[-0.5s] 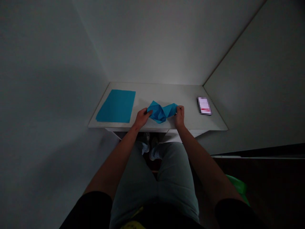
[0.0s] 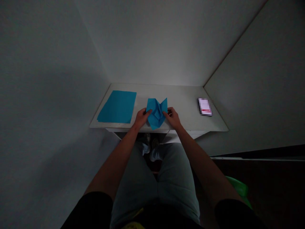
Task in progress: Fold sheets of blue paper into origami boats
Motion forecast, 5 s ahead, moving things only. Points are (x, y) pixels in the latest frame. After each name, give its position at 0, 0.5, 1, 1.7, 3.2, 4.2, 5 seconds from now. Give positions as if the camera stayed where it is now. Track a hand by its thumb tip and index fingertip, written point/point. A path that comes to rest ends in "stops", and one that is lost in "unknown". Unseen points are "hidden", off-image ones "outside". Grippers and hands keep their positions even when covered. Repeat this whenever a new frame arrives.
creased blue paper sheet: (157, 113) (156, 113) (156, 113) (160, 113) (160, 110) (157, 111) (150, 110)
left hand: (152, 110)/(150, 113) (151, 109)/(149, 113) (151, 110)/(149, 114) (155, 113)/(154, 115) (149, 107)/(149, 111) (150, 107)/(148, 109) (134, 110)/(130, 109)
right hand: (163, 111)/(166, 112) (159, 117)/(168, 109) (163, 113)/(169, 116) (161, 115)/(164, 117) (172, 107)/(172, 109) (169, 107)/(168, 109) (171, 107)/(171, 108)

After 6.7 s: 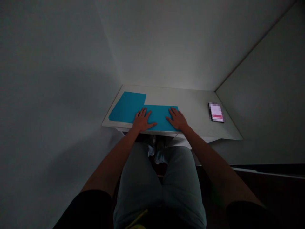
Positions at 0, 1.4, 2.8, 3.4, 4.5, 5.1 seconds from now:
creased blue paper sheet: (159, 118) (157, 117) (131, 107) stops
left hand: (156, 123)/(150, 111) (143, 103)/(143, 102) (113, 113)/(113, 111) (112, 114)/(111, 111) (135, 113)/(127, 107) (137, 123)/(132, 114)
right hand: (166, 118)/(168, 109) (171, 121)/(176, 112) (173, 119)/(177, 112) stops

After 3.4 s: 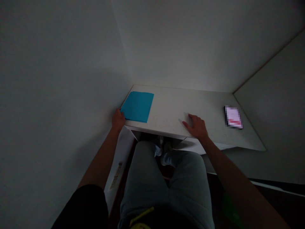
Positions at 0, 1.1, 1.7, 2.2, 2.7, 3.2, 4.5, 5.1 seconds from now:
creased blue paper sheet: (138, 106) (138, 107) (138, 107) (138, 108) (138, 108) (138, 107) (174, 120) (175, 122)
left hand: (122, 112)/(121, 110) (144, 112)/(137, 106) (146, 122)/(141, 114) (142, 117)/(141, 114) (142, 124)/(141, 115) (144, 109)/(146, 105) (167, 121)/(164, 112) (164, 118)/(164, 116)

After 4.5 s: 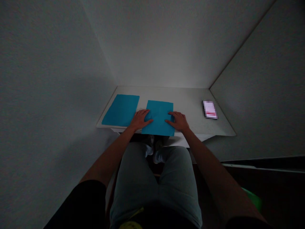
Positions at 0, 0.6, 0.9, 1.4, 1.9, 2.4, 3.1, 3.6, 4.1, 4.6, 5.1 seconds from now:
creased blue paper sheet: (159, 118) (160, 119) (156, 111) (161, 120) (160, 120) (162, 120) (159, 120) (161, 120) (162, 120) (159, 119) (154, 119)
left hand: (152, 119)/(149, 110) (149, 116)/(150, 115) (146, 103)/(145, 102) (161, 123)/(160, 114) (156, 117)/(151, 108) (164, 120)/(159, 111) (157, 119)/(147, 109) (157, 120)/(152, 111) (157, 123)/(159, 117) (158, 124)/(159, 124) (156, 118)/(154, 126)
right hand: (166, 120)/(168, 113) (170, 116)/(169, 115) (172, 113)/(174, 107) (168, 118)/(167, 114) (167, 118)/(166, 115) (168, 117)/(166, 115) (166, 118)/(169, 113) (164, 120)/(169, 112) (164, 120)/(170, 111) (176, 112)/(176, 108) (171, 113)/(173, 111)

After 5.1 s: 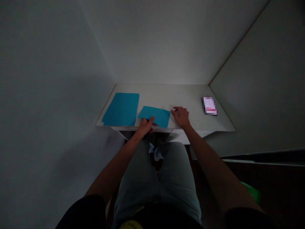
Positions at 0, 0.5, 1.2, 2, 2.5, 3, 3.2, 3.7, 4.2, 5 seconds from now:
creased blue paper sheet: (154, 116) (160, 116) (160, 117) (160, 116) (162, 116) (161, 115) (161, 115) (161, 116) (163, 116) (164, 112)
left hand: (156, 116)/(155, 123) (159, 121)/(158, 113) (159, 122)/(158, 113) (153, 112)/(151, 108) (160, 124)/(160, 115) (161, 123)/(159, 115) (159, 120)/(158, 115) (155, 116)/(156, 113) (158, 121)/(163, 117) (159, 110)/(158, 112)
right hand: (172, 110)/(173, 109) (167, 114)/(171, 110) (164, 119)/(166, 113) (166, 117)/(166, 115) (166, 118)/(166, 115) (164, 122)/(164, 114) (166, 119)/(165, 114) (169, 115)/(167, 113) (170, 115)/(168, 114) (172, 111)/(171, 111)

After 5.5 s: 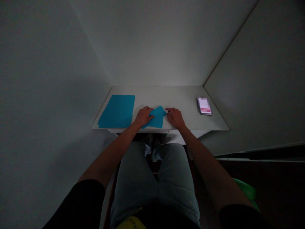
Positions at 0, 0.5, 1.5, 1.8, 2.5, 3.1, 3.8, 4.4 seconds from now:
creased blue paper sheet: (156, 118) (156, 117) (156, 118) (156, 120) (160, 123) (160, 124) (159, 125) (161, 128)
left hand: (153, 116)/(153, 111) (149, 128)/(150, 119) (146, 117)/(144, 111) (146, 117)/(144, 111) (150, 123)/(148, 114) (150, 123)/(148, 117) (150, 122)/(147, 121) (150, 127)/(151, 126)
right hand: (167, 113)/(165, 110) (163, 117)/(164, 114) (165, 117)/(163, 116) (165, 131)/(164, 122) (170, 122)/(169, 115) (170, 122)/(169, 115) (171, 127)/(167, 121) (169, 127)/(170, 125)

